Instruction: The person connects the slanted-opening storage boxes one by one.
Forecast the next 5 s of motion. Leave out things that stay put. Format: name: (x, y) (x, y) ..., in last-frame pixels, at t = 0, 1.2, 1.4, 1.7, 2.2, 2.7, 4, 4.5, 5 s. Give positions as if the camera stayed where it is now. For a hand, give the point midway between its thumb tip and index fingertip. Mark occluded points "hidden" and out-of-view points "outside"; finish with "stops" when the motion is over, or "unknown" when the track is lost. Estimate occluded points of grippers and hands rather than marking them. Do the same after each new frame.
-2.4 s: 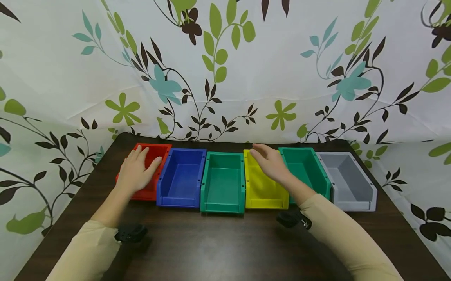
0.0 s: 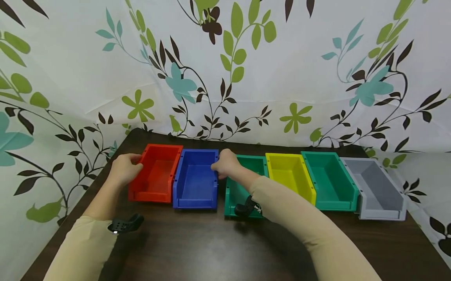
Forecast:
blue storage box: (197, 179) (200, 169) (200, 169) (201, 170) (200, 165) (200, 165) (202, 165) (202, 169) (202, 170)
right hand: (213, 168) (220, 159) (220, 159) (220, 159) (217, 150) (214, 150) (177, 162) (177, 167) (178, 169)

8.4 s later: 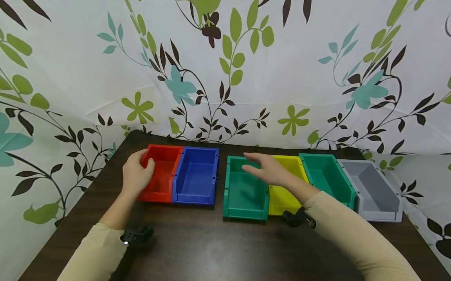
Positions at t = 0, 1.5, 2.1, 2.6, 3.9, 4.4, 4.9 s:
green storage box: (247, 187) (247, 187) (237, 183) (234, 181) (232, 175) (233, 174) (235, 168)
left hand: (144, 155) (174, 162) (172, 163) (172, 162) (170, 159) stops
right hand: (241, 162) (269, 172) (259, 170) (255, 165) (246, 164) (249, 161) (251, 158)

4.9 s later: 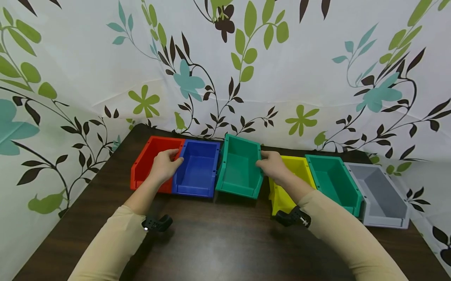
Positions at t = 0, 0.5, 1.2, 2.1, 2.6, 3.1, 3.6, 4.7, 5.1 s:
right hand: (258, 158) (257, 156) (254, 152) (230, 148) (217, 150) (215, 151) unknown

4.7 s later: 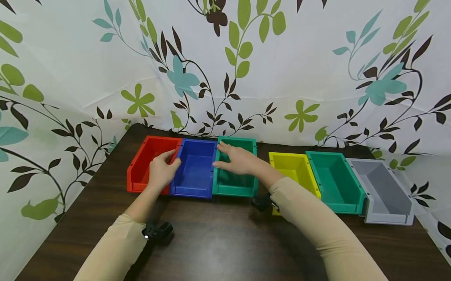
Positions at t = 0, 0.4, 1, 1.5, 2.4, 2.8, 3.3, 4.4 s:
red storage box: (154, 165) (153, 164) (153, 164) (153, 164) (153, 165) (151, 165) (146, 165) (139, 164)
blue storage box: (194, 168) (194, 168) (194, 168) (194, 168) (194, 169) (191, 169) (187, 169) (180, 168)
green storage box: (235, 167) (235, 168) (235, 170) (234, 171) (234, 172) (233, 172) (227, 172) (220, 171)

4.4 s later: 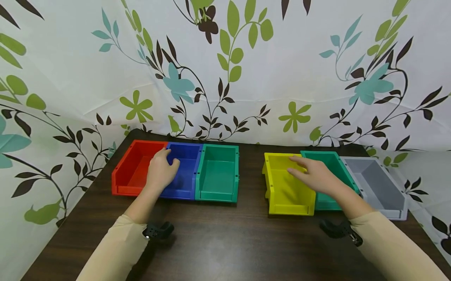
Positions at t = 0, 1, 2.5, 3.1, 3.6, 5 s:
yellow storage box: (289, 184) (288, 184) (260, 175) (260, 175) (262, 175) (258, 166)
left hand: (168, 154) (197, 161) (194, 160) stops
right hand: (289, 165) (301, 163) (279, 161) (278, 166) (280, 166) (275, 156)

